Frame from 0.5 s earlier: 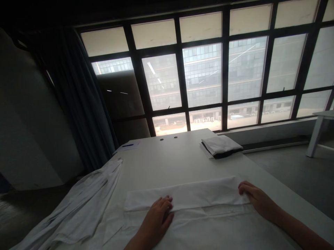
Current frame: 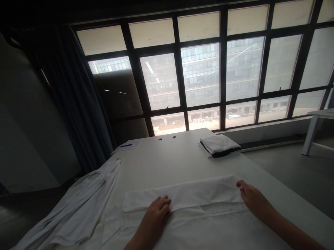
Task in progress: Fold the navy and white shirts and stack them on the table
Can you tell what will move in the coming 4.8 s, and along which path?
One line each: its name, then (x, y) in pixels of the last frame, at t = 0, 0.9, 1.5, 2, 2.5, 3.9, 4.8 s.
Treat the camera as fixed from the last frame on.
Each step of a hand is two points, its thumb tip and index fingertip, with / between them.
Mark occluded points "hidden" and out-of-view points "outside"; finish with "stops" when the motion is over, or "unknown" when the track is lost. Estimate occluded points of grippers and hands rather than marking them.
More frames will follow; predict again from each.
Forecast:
left hand: (170, 212)/(171, 214) (172, 215)/(172, 217) (171, 212)/(173, 203) (170, 211)/(174, 196) (165, 212)/(160, 194) (126, 198)/(126, 200) (178, 227)/(183, 221)
right hand: (242, 190)/(237, 188) (241, 185)/(241, 185) (247, 191)/(239, 190) (174, 201)/(173, 188) (197, 199)/(199, 183) (241, 188)/(246, 194) (215, 216)/(209, 196)

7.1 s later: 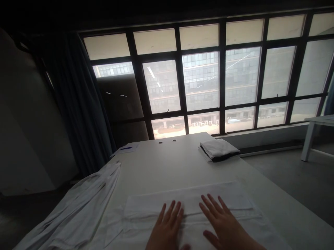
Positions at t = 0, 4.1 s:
white shirt: (192, 221) (193, 214)
left hand: (183, 239)/(185, 211) (143, 186)/(149, 182)
right hand: (206, 232)/(198, 205) (175, 194)/(173, 188)

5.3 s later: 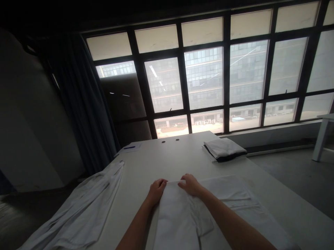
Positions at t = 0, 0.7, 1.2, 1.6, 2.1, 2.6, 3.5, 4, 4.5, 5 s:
left hand: (166, 181)/(168, 183) (166, 181)/(166, 189) (166, 184)/(166, 187) (165, 185)/(165, 187) (163, 185)/(163, 188) (183, 203)/(180, 188) outside outside outside outside
right hand: (180, 183)/(180, 182) (181, 178)/(182, 180) (185, 182)/(186, 181) (186, 181)/(187, 182) (186, 181)/(186, 182) (186, 181)/(186, 183) outside/(186, 243) outside outside outside

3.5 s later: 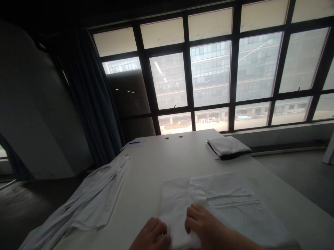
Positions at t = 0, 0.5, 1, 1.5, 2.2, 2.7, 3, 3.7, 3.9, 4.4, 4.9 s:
left hand: (169, 246)/(167, 242) (162, 243)/(163, 245) (163, 247)/(166, 245) outside/(170, 241) (176, 244)/(180, 220) (175, 231)/(180, 212) (164, 177)/(166, 178) (166, 180)/(165, 184) (165, 181)/(164, 184) (185, 201)/(184, 183) (185, 207)/(176, 182)
right hand: (186, 240)/(188, 232) (187, 243)/(193, 240) (185, 248)/(189, 243) outside outside (189, 190)/(184, 185) (184, 177)/(183, 179) (185, 180)/(186, 181) (185, 179)/(186, 181) (186, 179)/(186, 181) (180, 192)/(181, 180)

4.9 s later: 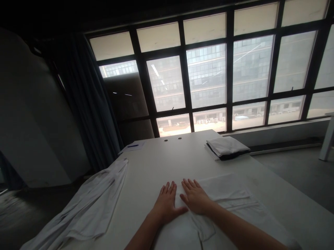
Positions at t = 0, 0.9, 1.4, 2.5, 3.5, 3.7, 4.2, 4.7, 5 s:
white shirt: (211, 215) (214, 214) (212, 213) (213, 205) (190, 212) (189, 212) (187, 215) (187, 217) (187, 219)
left hand: (186, 210)/(176, 184) (199, 224)/(194, 193) (197, 223)/(191, 193) (219, 230)/(207, 182) (165, 186)/(169, 185) (169, 187)/(167, 191) (167, 188)/(170, 187) (167, 185)/(167, 190) (166, 186)/(166, 190)
right hand: (181, 194)/(181, 182) (243, 184)/(247, 185) (236, 186)/(238, 188) (218, 162)/(214, 161) (169, 216)/(168, 206) (175, 198)/(173, 190) (195, 178)/(196, 185) (194, 182)/(199, 188) (196, 182)/(198, 185)

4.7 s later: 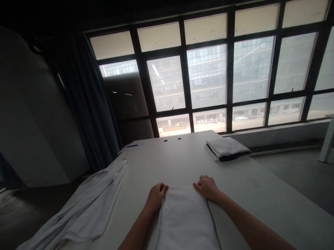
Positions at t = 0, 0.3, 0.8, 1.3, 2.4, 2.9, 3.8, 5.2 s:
white shirt: (186, 219) (186, 221) (185, 221) (189, 219) (178, 197) (183, 198) stops
left hand: (167, 186)/(166, 191) (165, 188)/(165, 191) (165, 188)/(164, 190) (187, 226)/(183, 195) (186, 223)/(190, 220) (186, 226)/(189, 226) (171, 228)/(176, 225) (186, 224)/(188, 202)
right hand: (194, 183)/(199, 190) (196, 184)/(198, 187) (191, 195)/(186, 186) (187, 195)/(184, 183) (211, 213)/(202, 212) (217, 221)/(202, 211) (213, 223)/(193, 209) (195, 232)/(185, 221)

